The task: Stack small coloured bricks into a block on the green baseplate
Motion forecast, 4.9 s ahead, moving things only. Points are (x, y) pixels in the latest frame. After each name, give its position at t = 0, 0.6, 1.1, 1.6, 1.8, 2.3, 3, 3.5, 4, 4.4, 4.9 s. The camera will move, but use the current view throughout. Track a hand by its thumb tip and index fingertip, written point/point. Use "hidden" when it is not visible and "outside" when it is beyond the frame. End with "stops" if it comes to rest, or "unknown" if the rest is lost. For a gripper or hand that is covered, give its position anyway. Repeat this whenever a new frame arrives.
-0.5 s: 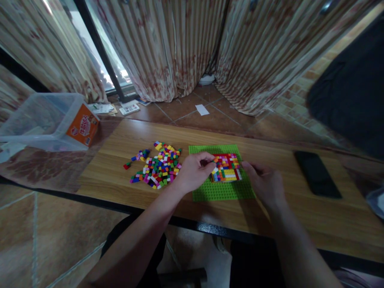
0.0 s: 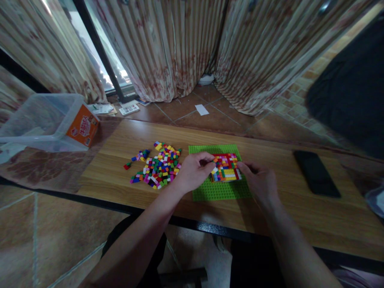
small orange brick: (215, 160) (219, 162) (222, 164) (230, 161) (222, 161) hidden hidden hidden hidden hidden hidden
white brick: (215, 170) (218, 172) (213, 172) (208, 172) (210, 176) (214, 184) (215, 184) (215, 184) (208, 173) (213, 171) (211, 173)
left hand: (214, 165)/(218, 165) (217, 168)/(222, 166) (217, 170)/(221, 160) (205, 165)/(211, 159) (207, 169)/(216, 166) (213, 177)/(223, 171) (212, 178)/(223, 169) (212, 178)/(223, 170) (208, 167)/(215, 158) (213, 167)/(218, 157) (216, 166)/(218, 168)
right hand: (237, 162)/(234, 166) (234, 164)/(230, 162) (224, 167)/(219, 168) (230, 162)/(225, 162) (224, 163)/(220, 163) (223, 162)/(220, 162) (225, 165)/(220, 165) (224, 166)/(219, 164) (224, 165)/(220, 163) (218, 168)/(215, 164) (221, 166)/(216, 165)

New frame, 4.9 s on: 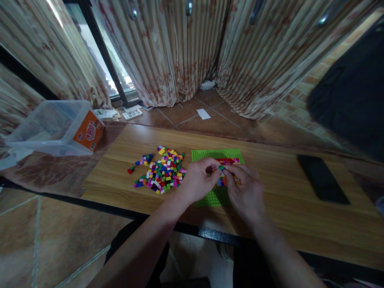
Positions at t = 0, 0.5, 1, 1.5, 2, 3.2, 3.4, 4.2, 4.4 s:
small green brick: (220, 168) (213, 169) (213, 170) (213, 170) (212, 170) (219, 171) (226, 169) (220, 169) hidden
white brick: (215, 177) (213, 179) (217, 186) (218, 186) (212, 180) (218, 181) (213, 179) (215, 184) (215, 184)
yellow brick: hidden hidden hidden hidden hidden (219, 184) (214, 177) hidden hidden
left hand: (220, 171)/(222, 172) (211, 172)/(217, 169) (215, 179)/(224, 170) (215, 179)/(224, 169) (210, 174)/(217, 169) (218, 175)/(220, 168) (212, 174)/(216, 168) (212, 178)/(222, 172) (212, 179)/(223, 172)
right hand: (224, 171)/(220, 169) (232, 167)/(226, 166) (226, 167)/(221, 166) (226, 170)/(221, 168) (225, 171)/(219, 168) (221, 173)/(218, 172) (227, 169)/(223, 168) stops

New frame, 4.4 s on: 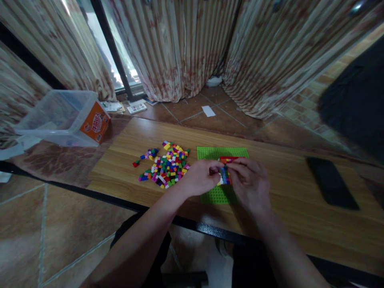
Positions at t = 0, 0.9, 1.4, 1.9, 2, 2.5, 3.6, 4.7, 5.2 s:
white brick: (220, 182) (215, 166) (219, 166) (226, 164) (226, 165) (229, 163) (222, 167) (223, 167) (223, 170)
yellow brick: hidden (214, 170) (220, 170) (222, 164) (221, 166) (216, 164) (212, 165) (213, 166) (220, 164)
left hand: (218, 176)/(228, 170) (210, 165)/(217, 161) (217, 169)/(224, 165) (227, 169)/(227, 172) (225, 170)/(225, 175) (219, 169)/(218, 174) (216, 169)/(220, 170) (217, 170)/(223, 171) (219, 163)/(226, 160)
right hand: (230, 168)/(225, 166) (229, 169)/(223, 166) (226, 171)/(223, 164) (228, 169)/(224, 166) (227, 170)/(224, 167) (233, 168)/(228, 165) (225, 171)/(222, 171) (222, 170)/(221, 169) (244, 167)/(239, 164)

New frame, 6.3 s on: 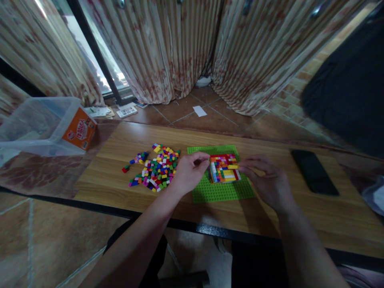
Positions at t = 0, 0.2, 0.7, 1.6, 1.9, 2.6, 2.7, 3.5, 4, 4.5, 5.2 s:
yellow brick: (233, 167) (226, 169) (224, 168) stops
small pale grey brick: (209, 158) (209, 159) (217, 168) hidden hidden hidden hidden hidden hidden hidden hidden
small light pink brick: hidden hidden hidden hidden hidden (180, 169) (180, 169) hidden hidden (219, 165) (220, 165)
left hand: (207, 162)/(211, 160) (208, 163)/(212, 160) (216, 169)/(220, 166) (218, 168)/(220, 171) (218, 169)/(220, 173) (180, 164)/(184, 167) (180, 167)/(183, 170) (184, 164)/(184, 170) (184, 167)/(189, 170) (218, 164)/(222, 165) (219, 164)/(222, 166)
right hand: (239, 167)/(237, 167) (231, 169)/(228, 170) (229, 169)/(226, 169) (226, 161)/(229, 162) (225, 162)/(227, 162) (239, 160)/(235, 162) (238, 160)/(235, 162) (235, 161)/(232, 164) (234, 161)/(231, 164) (233, 161)/(229, 164) (233, 161)/(227, 164)

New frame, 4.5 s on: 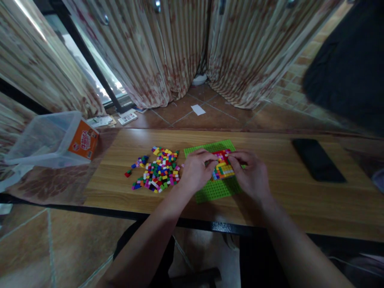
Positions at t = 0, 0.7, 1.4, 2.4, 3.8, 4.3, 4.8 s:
small magenta brick: hidden hidden hidden hidden (191, 154) (213, 159) (216, 161)
left hand: (216, 161)/(220, 162) (217, 161)/(220, 162) (217, 160)/(218, 162) (210, 160)/(217, 158) (194, 157)/(198, 159) (211, 159)/(218, 160) (214, 161)/(216, 164)
right hand: (231, 157)/(227, 160) (230, 157)/(225, 160) (229, 159)/(224, 159) (226, 166)/(215, 163) (233, 161)/(225, 159) (230, 162)/(220, 159) (229, 162)/(219, 160)

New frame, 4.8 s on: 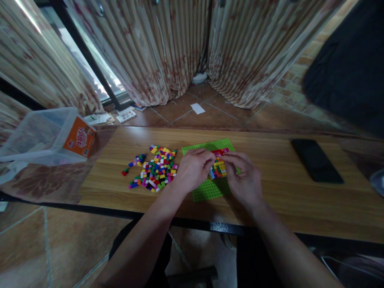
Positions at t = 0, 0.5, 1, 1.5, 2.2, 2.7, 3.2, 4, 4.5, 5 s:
small pink brick: hidden hidden hidden hidden hidden hidden hidden (191, 159) (211, 162) (219, 156)
left hand: (213, 161)/(215, 163) (215, 160)/(216, 164) (214, 161)/(216, 165) (202, 158)/(208, 156) (199, 156)/(204, 155) (182, 151)/(188, 152) (172, 163)/(177, 165) (190, 161)/(193, 163) (210, 165)/(212, 166) (203, 159)/(206, 159)
right hand: (227, 162)/(217, 159) (227, 162)/(217, 160) (226, 162)/(216, 161) (222, 168)/(209, 165) (228, 167)/(214, 163) (228, 168)/(214, 164) (231, 163)/(223, 160) (225, 161)/(219, 158) (213, 165)/(210, 163) (221, 158)/(219, 158)

